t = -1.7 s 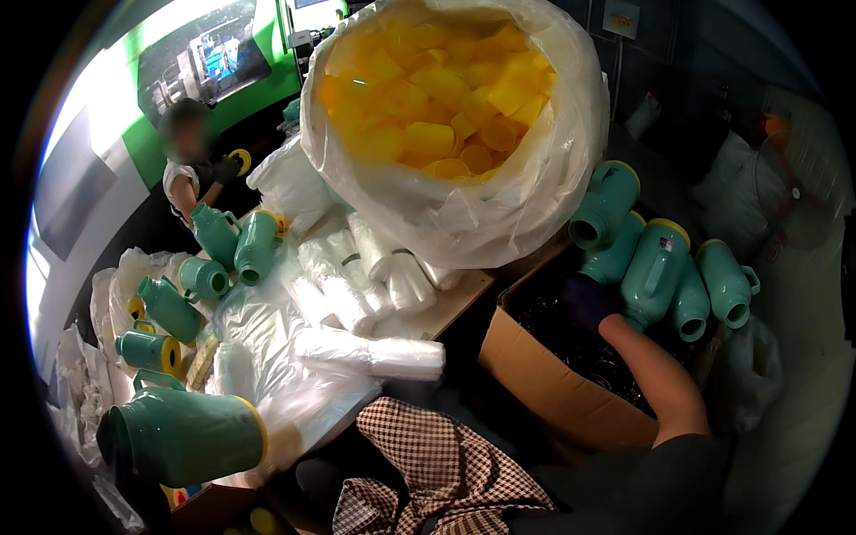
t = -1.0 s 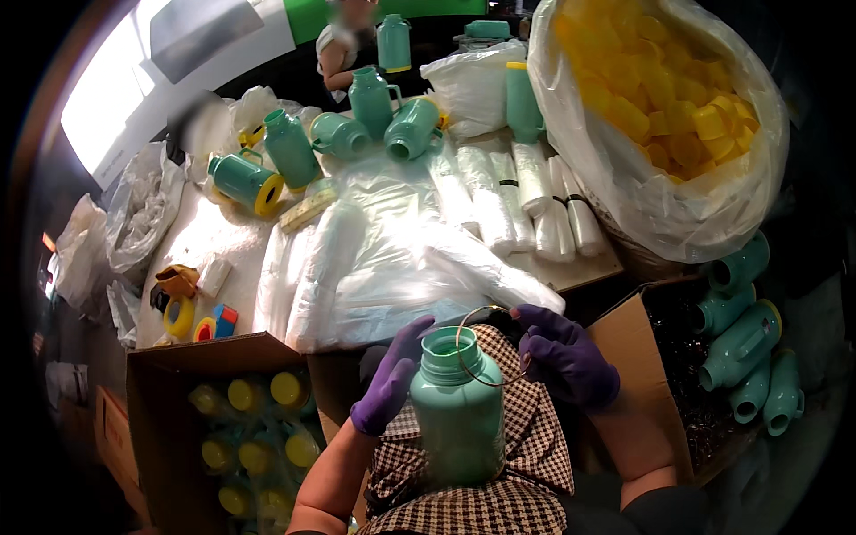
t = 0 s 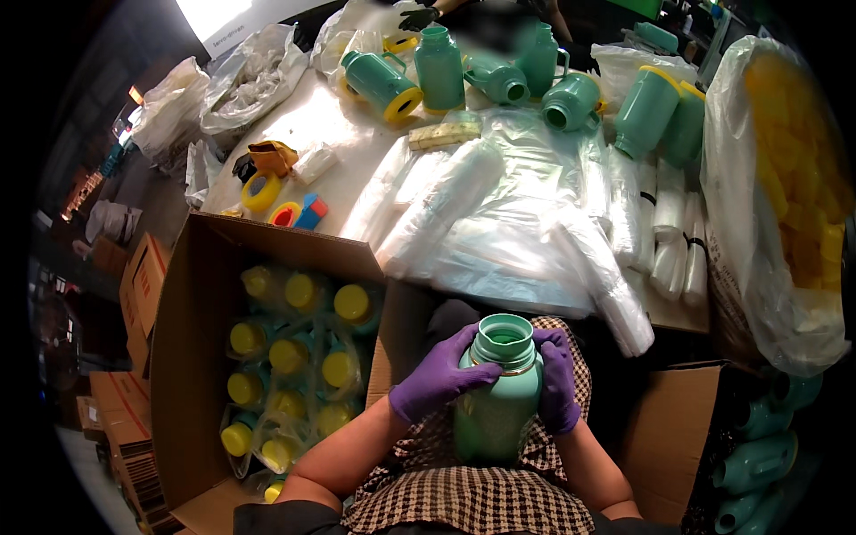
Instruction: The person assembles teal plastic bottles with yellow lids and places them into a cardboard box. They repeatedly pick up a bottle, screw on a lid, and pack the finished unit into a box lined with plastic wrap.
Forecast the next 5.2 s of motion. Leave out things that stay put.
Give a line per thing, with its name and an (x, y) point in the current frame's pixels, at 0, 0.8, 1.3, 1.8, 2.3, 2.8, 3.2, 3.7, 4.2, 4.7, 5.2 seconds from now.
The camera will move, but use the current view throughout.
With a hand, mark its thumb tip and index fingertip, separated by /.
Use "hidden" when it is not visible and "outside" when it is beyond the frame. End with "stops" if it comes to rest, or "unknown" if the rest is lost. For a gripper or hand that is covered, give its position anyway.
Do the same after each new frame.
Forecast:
teal bottle with yellow base: (499, 397) (491, 411) (514, 368) (470, 320) (479, 328) (550, 408) (551, 397) (534, 381) (553, 380) (587, 395) (211, 478)
thin metal ring: (504, 360) (492, 389) hidden hidden hidden hidden hidden hidden hidden hidden hidden
yellow plastic lid: hidden hidden hidden (795, 240) (500, 422) hidden hidden hidden hidden (483, 462) (205, 499)
clear plastic bag: hidden hidden hidden hidden hidden (513, 267) (503, 260) (494, 257) (561, 367) (598, 385) (206, 473)
left hand: (501, 374)/(498, 326) (444, 370)/(475, 341) (499, 417)/(497, 354) (434, 363)/(435, 320) (450, 379)/(426, 339) (472, 438)/(479, 414) (481, 432)/(491, 401) (469, 326)/(468, 303) (478, 386)/(488, 368) (513, 428)/(513, 403) (242, 483)/(242, 479)
right hand: (542, 349)/(529, 336) (545, 371)/(526, 364) (786, 222)/(791, 217) (788, 242)/(809, 232) (512, 445)/(544, 369) (473, 328)/(465, 296) (489, 273)/(493, 270) (485, 287)/(485, 274) (552, 431)/(545, 415) (516, 460)/(496, 457) (431, 298)/(417, 301)

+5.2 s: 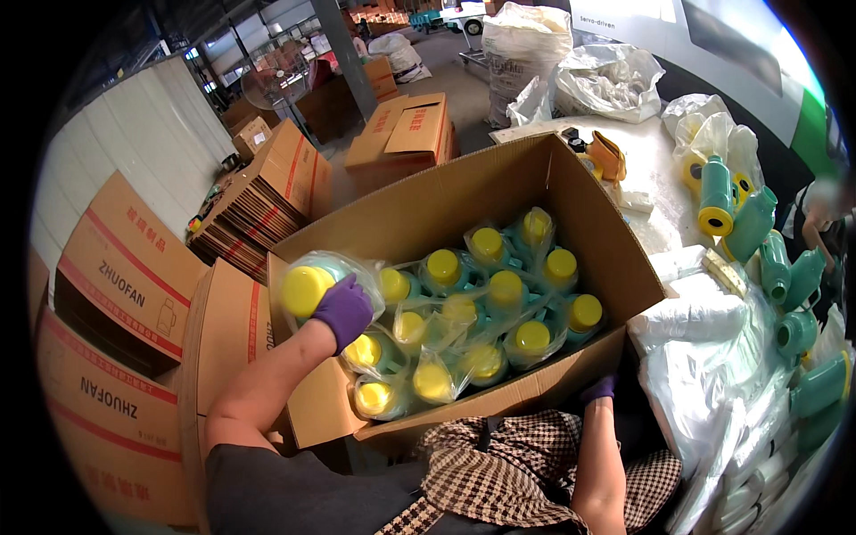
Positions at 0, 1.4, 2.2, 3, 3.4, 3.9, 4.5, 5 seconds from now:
cardboard box of bottles: (461, 294) (435, 254) (446, 254) (424, 292) (417, 286) (409, 305) (429, 316) (461, 298)
left hand: (354, 318)/(356, 316) (363, 287)/(371, 289) (401, 302)/(397, 287) (411, 341)/(384, 343) (300, 329)/(290, 327) (253, 298)/(236, 279) (312, 377)/(308, 373) (377, 360)/(379, 356)
right hand: (599, 363)/(588, 356) (464, 286)/(473, 251) (455, 262)/(454, 237) (486, 267)/(480, 251) (494, 261)/(488, 241) (498, 266)/(494, 241) (499, 293)/(498, 260) (497, 293)/(488, 263)

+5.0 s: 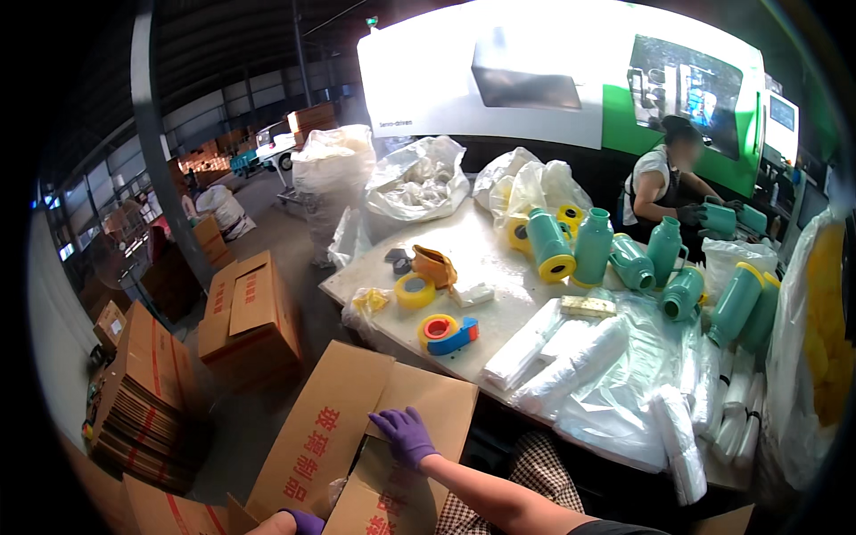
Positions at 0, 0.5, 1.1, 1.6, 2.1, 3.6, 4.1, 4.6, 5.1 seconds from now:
cardboard box of bottles: (364, 448) (374, 426) (357, 416) (346, 462) (292, 448) (225, 262) stops
empty cardboard carton: hidden hidden hidden hidden hidden outside outside outside (101, 439)
left hand: (320, 534)/(320, 528) (232, 494)/(208, 475) (262, 465)/(246, 452) (242, 482)/(226, 468) (254, 474)/(243, 466) (278, 518)/(280, 524) unknown
right hand: (394, 435)/(373, 413) (383, 422)/(366, 406) (387, 371)/(390, 347) (404, 375)/(426, 390) (293, 307)/(321, 321) (371, 372)/(364, 369) outside outside unknown

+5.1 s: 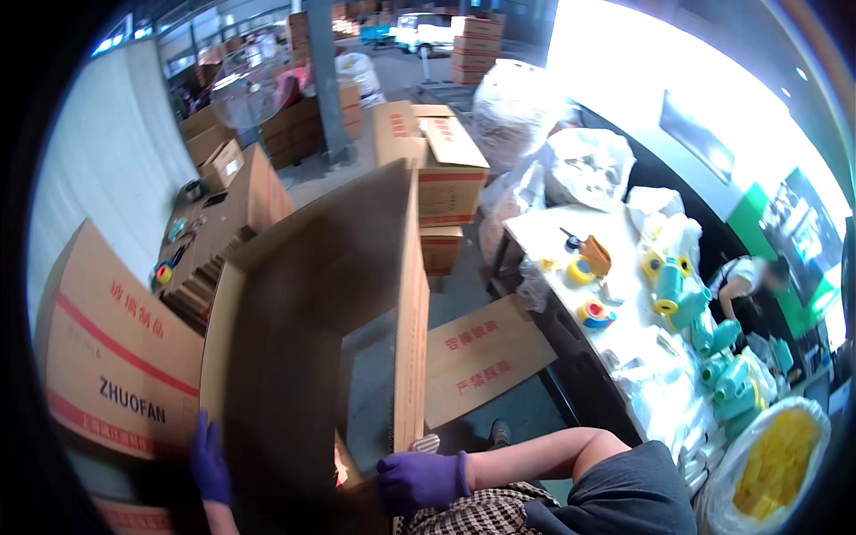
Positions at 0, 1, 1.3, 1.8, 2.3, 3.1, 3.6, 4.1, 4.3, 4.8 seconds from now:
empty cardboard carton: (321, 348) (523, 330) (501, 337) (539, 288) (547, 312) (556, 312) (528, 313) (534, 307) (534, 307) (508, 305)
blue and red tape dispenser: (595, 316) (595, 316) (595, 316) (595, 316) (595, 316) (637, 273) (469, 343) (519, 329) (567, 313) (569, 312)
left hand: (213, 441)/(213, 420) (372, 380)/(360, 356) (454, 395)/(436, 357) (466, 303)/(458, 293) (500, 323)/(496, 305) (635, 267)/(628, 277) (468, 343)/(456, 343) (522, 330)/(504, 334) (574, 310)/(553, 318) (571, 311)/(553, 316)
right hand: (400, 506)/(397, 504) (622, 332)/(628, 306) (553, 368)/(547, 332) (593, 352)/(585, 320) (556, 311)/(566, 295) (565, 304)/(580, 298) (567, 303)/(583, 287) (561, 318)/(556, 323) (613, 305)/(613, 316) (570, 296)/(580, 298)

